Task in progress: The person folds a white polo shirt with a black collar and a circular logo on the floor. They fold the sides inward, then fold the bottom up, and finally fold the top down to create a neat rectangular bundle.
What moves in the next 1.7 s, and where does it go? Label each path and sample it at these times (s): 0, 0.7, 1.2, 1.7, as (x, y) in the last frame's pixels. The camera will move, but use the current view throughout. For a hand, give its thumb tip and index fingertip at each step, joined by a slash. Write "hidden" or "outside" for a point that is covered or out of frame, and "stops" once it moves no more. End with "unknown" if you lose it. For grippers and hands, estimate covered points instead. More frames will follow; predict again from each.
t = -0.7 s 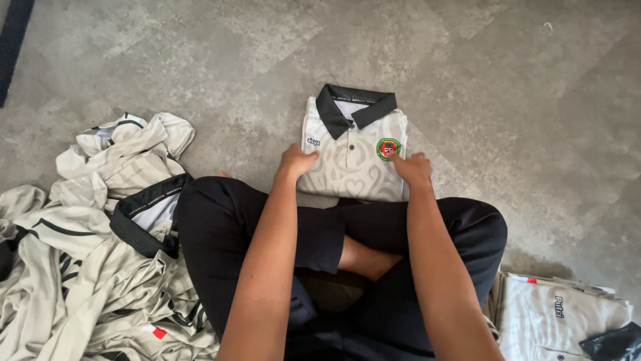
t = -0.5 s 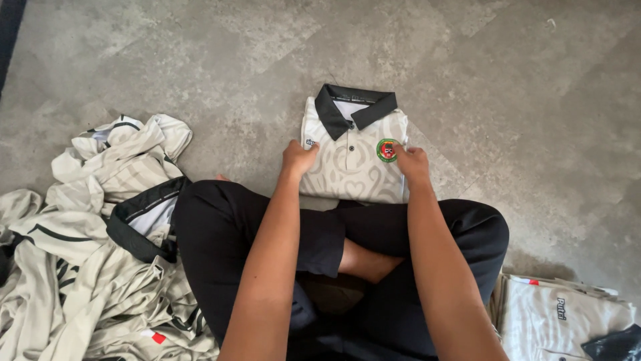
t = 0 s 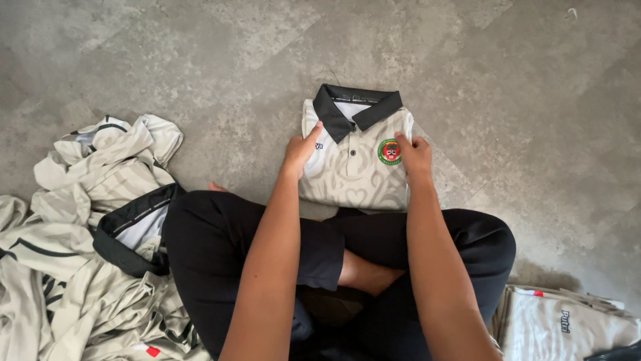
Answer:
left hand: (325, 123)/(314, 143) (328, 123)/(318, 121) (333, 117)/(315, 118) (321, 116)/(313, 115)
right hand: (395, 136)/(402, 145) (390, 132)/(403, 108) (389, 132)/(396, 108) (391, 138)/(396, 111)

